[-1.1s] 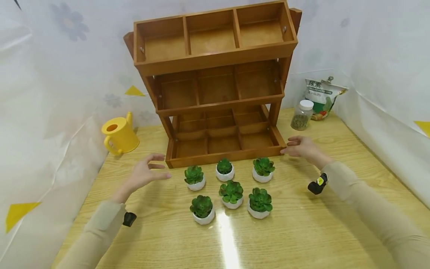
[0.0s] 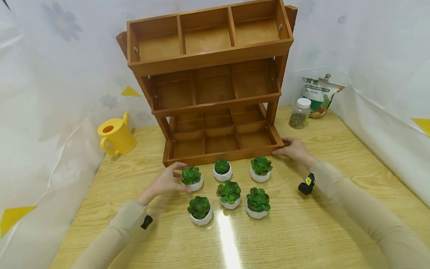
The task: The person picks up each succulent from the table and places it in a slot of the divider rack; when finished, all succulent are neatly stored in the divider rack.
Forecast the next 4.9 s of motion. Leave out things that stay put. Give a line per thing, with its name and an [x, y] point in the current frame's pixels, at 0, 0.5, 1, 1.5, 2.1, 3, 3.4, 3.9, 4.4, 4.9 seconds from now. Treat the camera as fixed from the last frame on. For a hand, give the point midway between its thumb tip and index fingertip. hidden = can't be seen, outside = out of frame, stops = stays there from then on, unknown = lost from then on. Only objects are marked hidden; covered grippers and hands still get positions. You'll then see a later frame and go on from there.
green succulent in white pot: [192, 179] [193, 179] [193, 178] [192, 177] [188, 162] [183, 145] [187, 146] stops
left hand: [191, 177] [194, 180] [195, 180] [195, 179] [190, 164] [187, 146] [190, 146] stops

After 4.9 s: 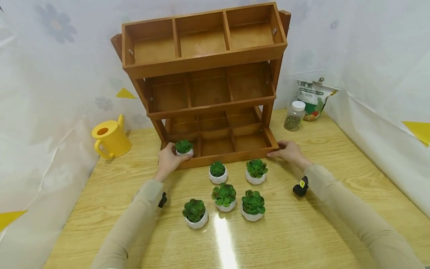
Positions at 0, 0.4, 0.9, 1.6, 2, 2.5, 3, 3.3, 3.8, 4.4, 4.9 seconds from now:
left hand: [186, 152] [187, 152] [185, 153] [186, 154] [185, 151] [190, 144] [211, 166] [216, 170] [219, 173] stops

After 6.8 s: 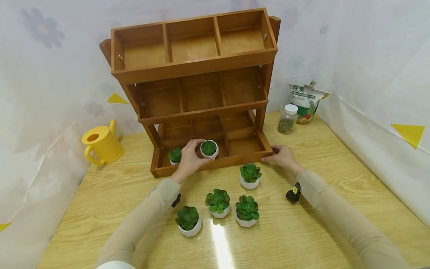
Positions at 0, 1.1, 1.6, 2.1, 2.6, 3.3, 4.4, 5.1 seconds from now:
left hand: [212, 151] [215, 150] [216, 151] [216, 151] [216, 151] [215, 153] [209, 152] [192, 181]

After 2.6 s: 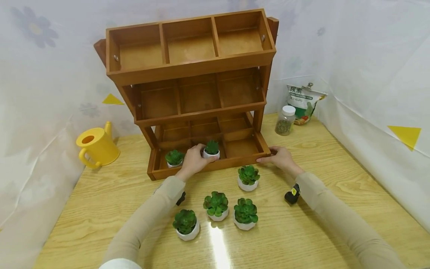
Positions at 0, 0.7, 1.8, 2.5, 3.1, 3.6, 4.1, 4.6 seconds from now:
left hand: [214, 153] [213, 155] [207, 154] [190, 183] [183, 216] [189, 224] stops

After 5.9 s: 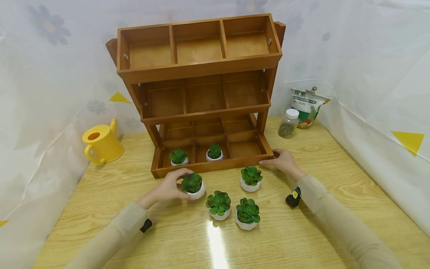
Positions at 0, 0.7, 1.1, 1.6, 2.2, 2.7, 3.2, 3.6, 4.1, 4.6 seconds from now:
dark green succulent in white pot: [193, 185] [214, 175] [222, 168] [229, 164] [238, 159] [242, 150] [247, 147] stops
left hand: [198, 186] [216, 175] [225, 169] [234, 166] [242, 160] [246, 151] [251, 147] stops

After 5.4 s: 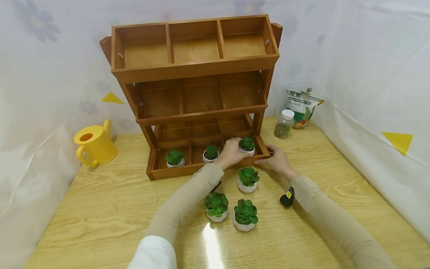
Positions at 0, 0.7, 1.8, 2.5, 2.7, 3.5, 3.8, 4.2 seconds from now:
left hand: [249, 146] [249, 146] [244, 144] [210, 171] [202, 185] [213, 204] [216, 205] [218, 208]

